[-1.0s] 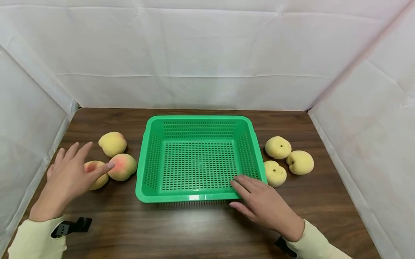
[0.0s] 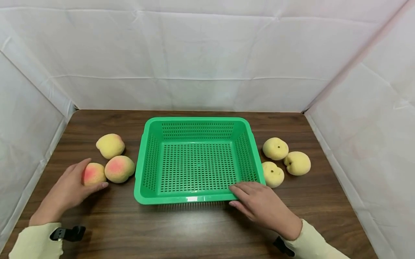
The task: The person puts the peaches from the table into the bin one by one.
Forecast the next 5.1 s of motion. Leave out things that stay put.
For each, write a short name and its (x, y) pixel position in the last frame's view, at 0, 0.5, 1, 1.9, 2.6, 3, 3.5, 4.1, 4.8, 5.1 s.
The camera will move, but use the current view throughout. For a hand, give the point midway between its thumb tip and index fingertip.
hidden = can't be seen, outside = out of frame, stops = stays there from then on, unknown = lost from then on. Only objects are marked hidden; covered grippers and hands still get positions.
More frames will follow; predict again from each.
yellow peach with a pink blush: (94, 176) (94, 175) (94, 175) (94, 175) (93, 174) (91, 174) (90, 173) (87, 171) (83, 168) (82, 166)
left hand: (105, 169) (107, 168) (107, 169) (107, 170) (104, 169) (103, 168) (102, 168) (101, 167) (96, 163) (94, 160)

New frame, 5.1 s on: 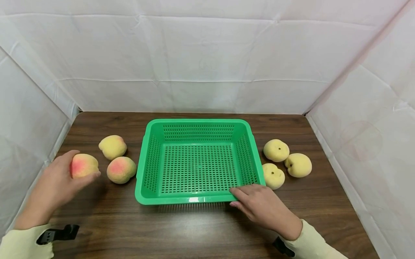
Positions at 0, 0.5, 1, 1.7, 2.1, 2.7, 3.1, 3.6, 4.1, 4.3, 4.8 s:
yellow peach with a pink blush: (84, 167) (83, 165) (82, 164) (81, 161) (85, 159) (92, 157) (95, 154) (100, 152) (104, 149) (105, 149) (108, 147)
left hand: (96, 161) (94, 160) (94, 159) (96, 160) (99, 158) (105, 153) (108, 156) (113, 150) (118, 151) (118, 146) (121, 146)

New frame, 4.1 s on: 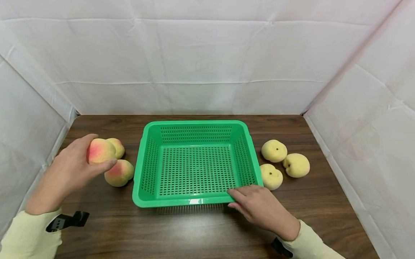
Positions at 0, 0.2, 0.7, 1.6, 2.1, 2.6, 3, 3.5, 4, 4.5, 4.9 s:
yellow peach with a pink blush: (101, 152) (102, 151) (104, 149) (116, 145) (123, 141) (128, 137) (133, 134) (140, 131) (145, 129) (151, 128) (156, 127)
left hand: (115, 153) (115, 148) (118, 148) (129, 144) (134, 137) (139, 135) (143, 134) (151, 131) (155, 130) (160, 131) (165, 129)

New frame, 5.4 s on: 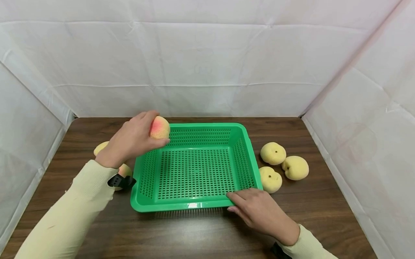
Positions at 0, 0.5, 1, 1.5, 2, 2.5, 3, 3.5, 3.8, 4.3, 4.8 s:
yellow peach with a pink blush: (159, 129) (162, 130) (164, 132) (165, 134) (166, 137) (166, 140) (169, 141) (170, 144) (171, 145) (171, 150) (171, 151)
left hand: (167, 129) (171, 131) (172, 133) (173, 136) (173, 137) (175, 140) (177, 142) (179, 144) (180, 145) (179, 148) (179, 150)

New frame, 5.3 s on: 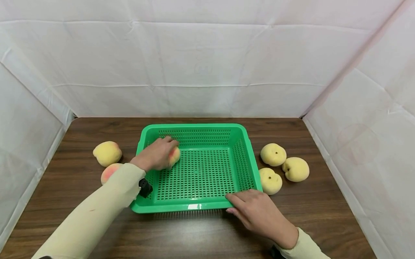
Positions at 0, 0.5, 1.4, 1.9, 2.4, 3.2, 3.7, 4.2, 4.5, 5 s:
left hand: (178, 151) (179, 153) (181, 151) (183, 147) (187, 143) (175, 136) (152, 132) (134, 130) (127, 131) (124, 142)

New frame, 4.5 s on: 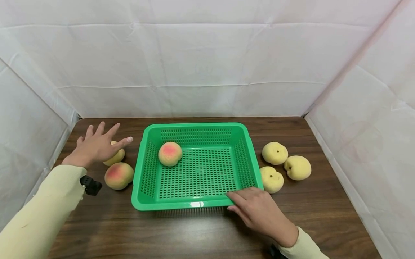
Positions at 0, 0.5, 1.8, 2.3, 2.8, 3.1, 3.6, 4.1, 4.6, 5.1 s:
yellow peach with a pink blush: (113, 154) (113, 154) (113, 152) (113, 150) (111, 148) (110, 148) (109, 147) (105, 145) (101, 143) (98, 140)
left hand: (130, 131) (127, 142) (124, 148) (123, 146) (122, 144) (121, 144) (120, 142) (119, 141) (115, 139) (112, 138)

